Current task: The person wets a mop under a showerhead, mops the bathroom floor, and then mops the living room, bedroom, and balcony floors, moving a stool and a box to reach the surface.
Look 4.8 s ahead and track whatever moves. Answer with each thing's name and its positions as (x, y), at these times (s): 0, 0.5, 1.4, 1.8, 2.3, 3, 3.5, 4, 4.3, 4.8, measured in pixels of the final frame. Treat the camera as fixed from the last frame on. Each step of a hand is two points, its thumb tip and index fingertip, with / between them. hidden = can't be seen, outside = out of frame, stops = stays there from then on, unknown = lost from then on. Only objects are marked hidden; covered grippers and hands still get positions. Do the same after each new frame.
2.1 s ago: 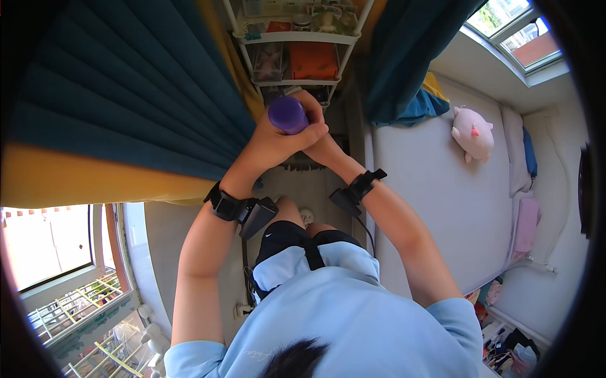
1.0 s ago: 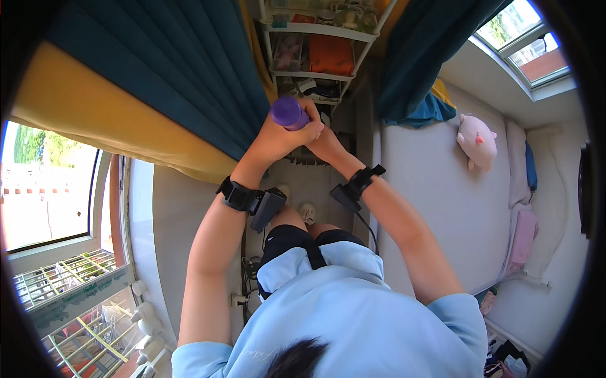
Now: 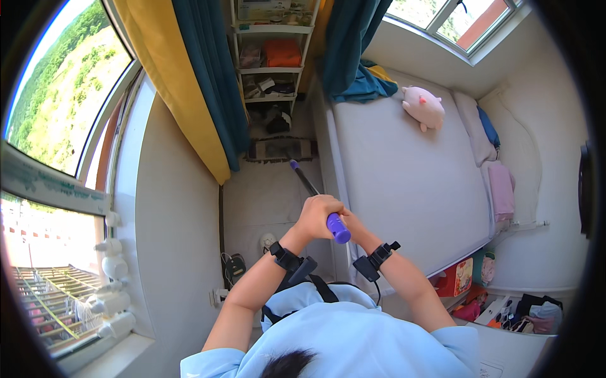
flat mop with purple handle: (298, 171) (347, 258) (315, 198) (335, 214) (344, 225) (321, 170) (342, 256) (346, 289) (322, 257) (298, 258)
left hand: (343, 219)/(338, 212) (393, 317)/(398, 299) (332, 225)/(331, 230) (357, 241)/(356, 246) (354, 251)/(352, 256) (304, 234)/(306, 234) (358, 287)/(362, 293) (373, 311)/(373, 314) (351, 282)/(351, 285) (320, 282)/(304, 275)
right hand: (332, 208)/(324, 203) (387, 277)/(373, 287) (342, 267)/(341, 254) (378, 286)/(368, 281) (365, 304)/(368, 299) (333, 235)/(335, 224) (363, 321)/(362, 306) (389, 358)/(385, 342) (368, 329)/(364, 317) (334, 329)/(334, 325)

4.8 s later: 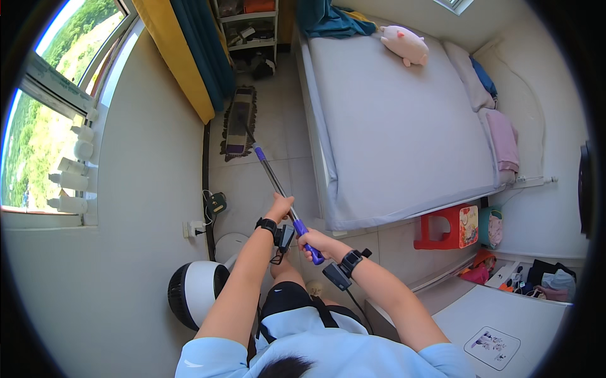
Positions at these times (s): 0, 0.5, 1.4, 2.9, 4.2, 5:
flat mop with purple handle: (262, 159) (315, 258) (288, 243) (317, 348) (341, 360) outside
left hand: (292, 197)/(277, 193) (354, 288)/(337, 280) (303, 274)/(295, 256) (325, 339)/(321, 340) (356, 344)/(348, 346) (383, 363)/(381, 363)
right hand: (301, 244)/(302, 240) (363, 334)/(366, 325) (304, 326)/(306, 314) outside outside outside

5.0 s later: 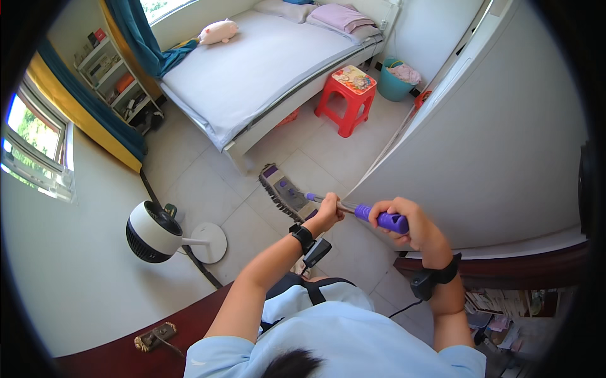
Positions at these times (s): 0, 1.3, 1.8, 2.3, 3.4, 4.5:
flat mop with purple handle: (314, 198) (313, 141) (315, 174) (341, 154) (340, 144) (385, 95)
left hand: (336, 194)/(337, 198) (332, 191)/(331, 186) (295, 236)/(300, 231) (318, 203)/(321, 200) (314, 197)/(333, 190) (373, 126)/(386, 121)
right hand: (390, 205)/(380, 223) (332, 157)/(330, 169) (284, 223)/(284, 226) (311, 194)/(309, 194) (300, 195)/(306, 194) (381, 111)/(382, 107)

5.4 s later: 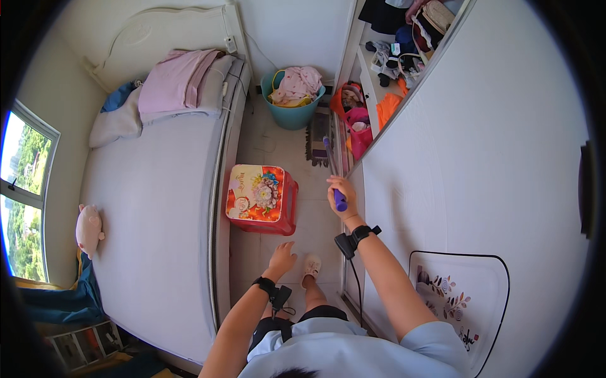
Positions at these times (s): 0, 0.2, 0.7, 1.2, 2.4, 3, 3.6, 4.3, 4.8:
flat mop with purple handle: (329, 153) (319, 163) (307, 170) (295, 176) (318, 103) (303, 87) (300, 95) (298, 188) (301, 139)
red plastic stool with floral seat: (260, 198) (260, 198) (260, 198) (264, 198) (264, 133) (264, 124) (267, 133) stops
left hand: (293, 253)/(293, 238) (280, 251)/(278, 242) (269, 231)/(269, 230) (259, 215)/(257, 217) (282, 147)/(276, 136) (282, 134)/(278, 124) (297, 148)/(305, 124) (316, 268)/(319, 263) (305, 191)/(307, 186)
right hand: (330, 188)/(332, 188) (314, 215)/(317, 213) (307, 239)/(309, 237) (282, 253)/(284, 249) (348, 128)/(355, 125) (315, 72)/(324, 74) (312, 130)/(320, 130) (290, 273)/(297, 271) (285, 190)/(288, 183)

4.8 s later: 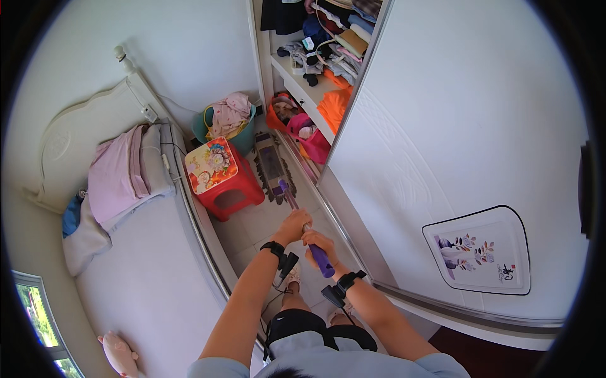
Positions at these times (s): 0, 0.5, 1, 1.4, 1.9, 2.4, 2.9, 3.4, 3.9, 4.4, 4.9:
flat mop with purple handle: (286, 191) (326, 270) (357, 322) (315, 322) (310, 337) (361, 350) (360, 348) (310, 342) (387, 344) (384, 343) (361, 337)
left hand: (307, 229)/(307, 225) (350, 286)/(347, 282) (393, 319)/(390, 316) (353, 324)/(352, 320) (348, 333)/(344, 332) (387, 344)/(385, 342) (390, 349)/(388, 346) (339, 349)/(338, 341) (422, 340)/(425, 335) (413, 348)/(418, 339) (394, 348)/(389, 339)
right hand: (308, 248)/(309, 243) (360, 318)/(364, 317) (422, 350)/(420, 349) (381, 352)/(379, 350) (376, 358)/(376, 358) (431, 355)/(420, 356) (426, 373)/(420, 360) (361, 366)/(355, 350) (450, 352)/(448, 351) (439, 353)/(435, 352) (398, 350)/(393, 343)

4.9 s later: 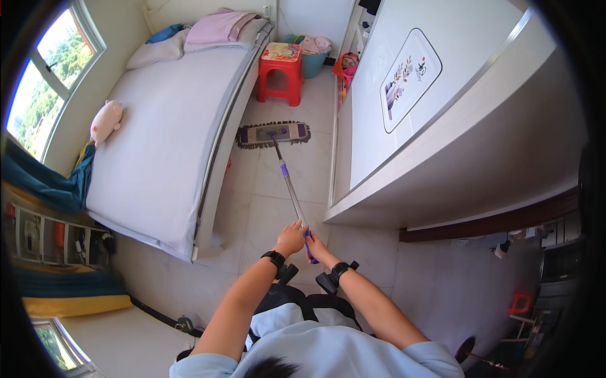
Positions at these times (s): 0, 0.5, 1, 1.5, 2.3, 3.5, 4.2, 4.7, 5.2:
flat mop with purple handle: (286, 175) (327, 247) (291, 238) (296, 246) (352, 299) (413, 304) (383, 346) (425, 324) (444, 299)
left hand: (303, 236)/(307, 223) (368, 276)/(367, 276) (338, 253)/(335, 256) (338, 259)/(334, 255) (396, 276)/(393, 277) (445, 273)/(439, 273) (400, 330)/(394, 326) (435, 299)/(430, 294) (458, 275)/(445, 279)
right hand: (306, 235)/(307, 227) (400, 324)/(392, 298) (380, 299)/(365, 274) (376, 294)/(366, 273) (449, 292)/(427, 283) (475, 273)/(459, 271) (428, 336)/(418, 332) (457, 297)/(447, 293) (486, 284)/(478, 279)

